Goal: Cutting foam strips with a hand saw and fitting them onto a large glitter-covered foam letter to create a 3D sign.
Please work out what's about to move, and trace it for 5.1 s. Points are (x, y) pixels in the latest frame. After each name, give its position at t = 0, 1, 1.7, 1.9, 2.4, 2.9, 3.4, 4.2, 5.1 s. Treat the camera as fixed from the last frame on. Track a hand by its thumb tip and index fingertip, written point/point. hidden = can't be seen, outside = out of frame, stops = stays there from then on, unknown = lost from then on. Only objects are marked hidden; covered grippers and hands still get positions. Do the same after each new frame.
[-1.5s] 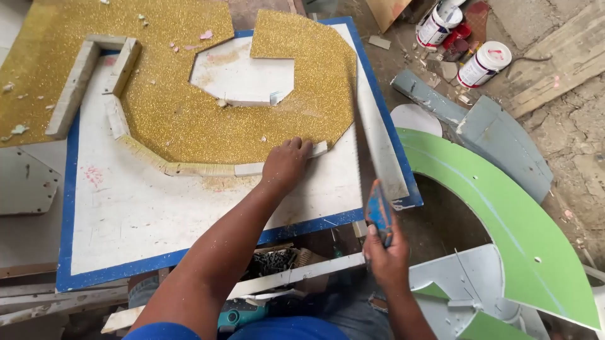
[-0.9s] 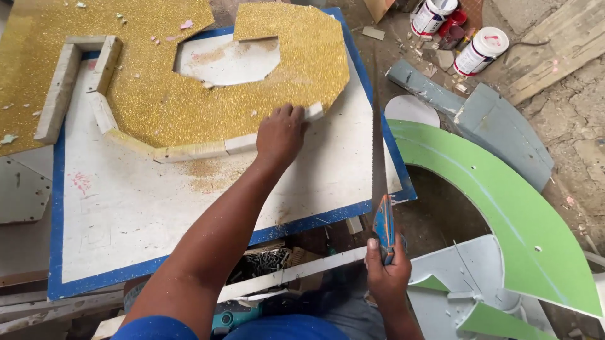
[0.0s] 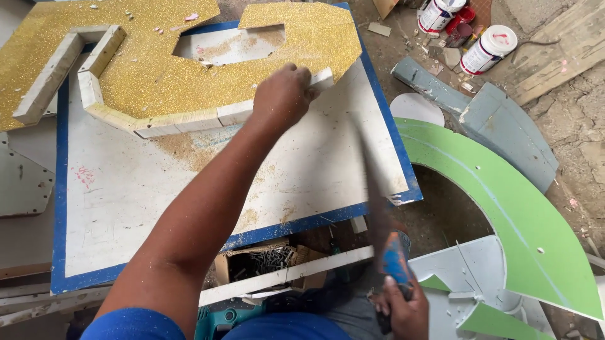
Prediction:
hand saw with blue handle: (383, 222) (339, 165) (371, 149) (369, 155) (369, 155) (371, 156) (385, 159) (326, 171) (328, 177)
large gold glitter foam letter: (175, 71) (187, 99) (183, 97) (183, 97) (183, 98) stops
short white foam strip: (240, 91) (240, 91) (270, 97) (331, 167) (327, 181) (313, 177) (313, 177) hidden hidden
left hand: (316, 90)/(302, 90) (314, 159)/(308, 150) (267, 105)/(265, 101) (314, 169)/(320, 165) (296, 159)/(297, 152) (305, 171)/(298, 158) (317, 146)/(308, 149) stops
right hand: (388, 280)/(390, 265) (343, 216)/(350, 192) (355, 199)/(367, 176) (345, 188)/(359, 161) (324, 201)/(330, 189) (354, 209)/(375, 185) (362, 227)/(381, 201) (327, 232)/(338, 203) (334, 243)/(342, 210)

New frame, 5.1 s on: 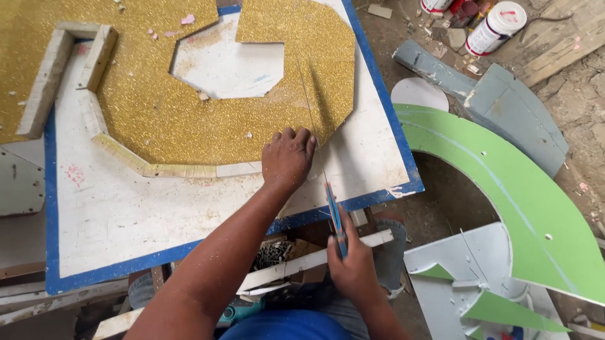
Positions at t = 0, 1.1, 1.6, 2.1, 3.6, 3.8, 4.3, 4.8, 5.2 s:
hand saw with blue handle: (323, 170) (316, 138) (316, 148) (327, 185) (315, 134) (322, 157) (314, 132) (318, 144) (332, 199)
right hand: (331, 239)/(339, 204) (325, 202)/(331, 172) (317, 218)/(328, 187) (335, 254)/(345, 217) (325, 195)/(330, 162) (329, 220)/(337, 189) (325, 196)/(331, 166) (330, 209)/(336, 179) (340, 272)/(346, 239)

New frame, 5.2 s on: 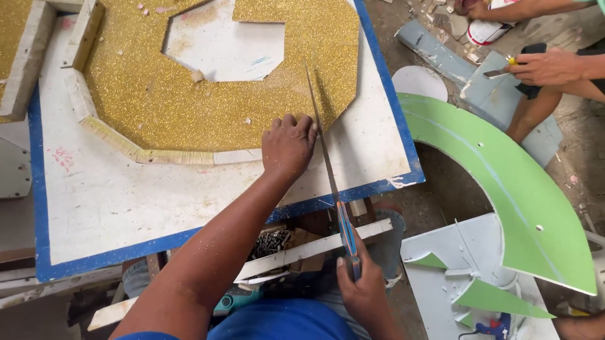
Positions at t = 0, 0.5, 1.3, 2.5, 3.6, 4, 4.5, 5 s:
hand saw with blue handle: (334, 187) (324, 146) (334, 186) (330, 152) (321, 110) (331, 183) (332, 177) (320, 129)
right hand: (340, 261)/(347, 227) (331, 215)/(339, 185) (340, 258)/(349, 223) (340, 223)/(345, 196) (331, 179)/(334, 149) (340, 254)/(348, 220) (339, 250)/(345, 214) (333, 194)/(338, 164)

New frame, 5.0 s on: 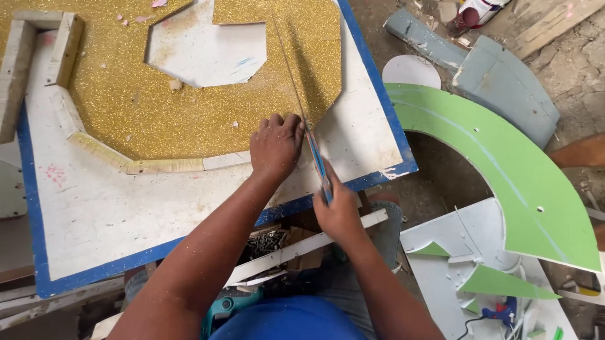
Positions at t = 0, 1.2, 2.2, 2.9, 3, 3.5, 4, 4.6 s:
hand saw with blue handle: (305, 125) (301, 109) (322, 176) (319, 157) (307, 116) (322, 166) (326, 180) (322, 164)
right hand: (322, 190)/(325, 159) (316, 176)/(319, 143) (336, 250)/(340, 218) (330, 218)/(340, 192) (320, 176)/(327, 148) (336, 232)/(341, 203) (337, 246)/(339, 221) (334, 228)/(331, 215)

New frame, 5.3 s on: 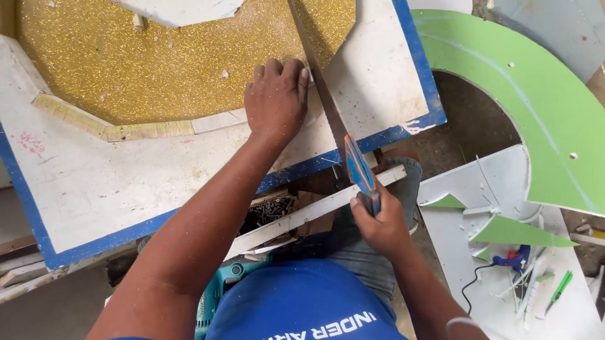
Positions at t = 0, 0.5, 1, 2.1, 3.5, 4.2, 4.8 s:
hand saw with blue handle: (338, 127) (329, 98) (314, 54) (396, 66) (375, 70) stops
large gold glitter foam letter: (119, 30) (119, 30) (119, 30) (129, 59) (74, 83) (103, 93) (120, 133)
short white foam strip: (309, 114) (309, 114) (309, 114) (309, 114) (343, 96) (315, 156) (323, 154)
left hand: (306, 70)/(297, 76) (306, 68)/(298, 74) (306, 68)/(298, 75) (298, 86)/(291, 75) (254, 135)/(238, 124) (247, 177)/(253, 151) (112, 204)/(108, 184)
right hand: (353, 200)/(351, 186) (343, 168)/(348, 171) (327, 130)/(334, 91) (383, 127)/(406, 96) (345, 115)/(356, 96) (336, 173)/(324, 150) (315, 231)/(302, 216)

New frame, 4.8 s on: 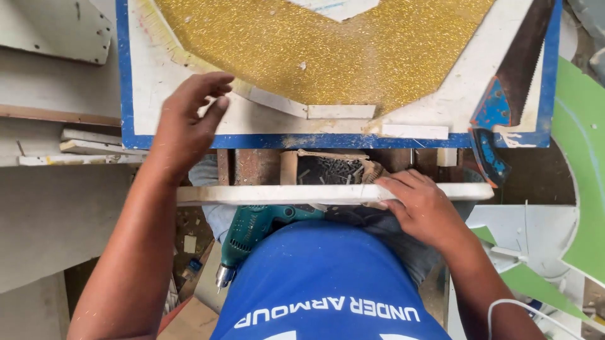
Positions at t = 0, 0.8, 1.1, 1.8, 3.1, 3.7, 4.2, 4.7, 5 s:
large gold glitter foam letter: (265, 33) (259, 24) (250, 15) (256, 5) (271, 18) stops
long white foam strip: (331, 195) (456, 73) (476, 33) (466, 100) (461, 65) (457, 77) (456, 68) stops
left hand: (227, 99)/(232, 78) (288, 124)/(295, 87) (279, 107)/(290, 98) (259, 103)/(268, 54) (295, 104)/(299, 74) (301, 103)/(299, 82) (288, 104)/(298, 74) (291, 100)/(296, 85) (260, 91)/(291, 68)
right hand: (383, 201)/(375, 183) (530, 193)/(553, 165) (529, 173)/(550, 125) (487, 110)/(478, 90) (396, 85)/(373, 74) (388, 88)/(368, 76) (391, 82)/(368, 71) (396, 82)/(373, 72) (404, 84)/(368, 69)

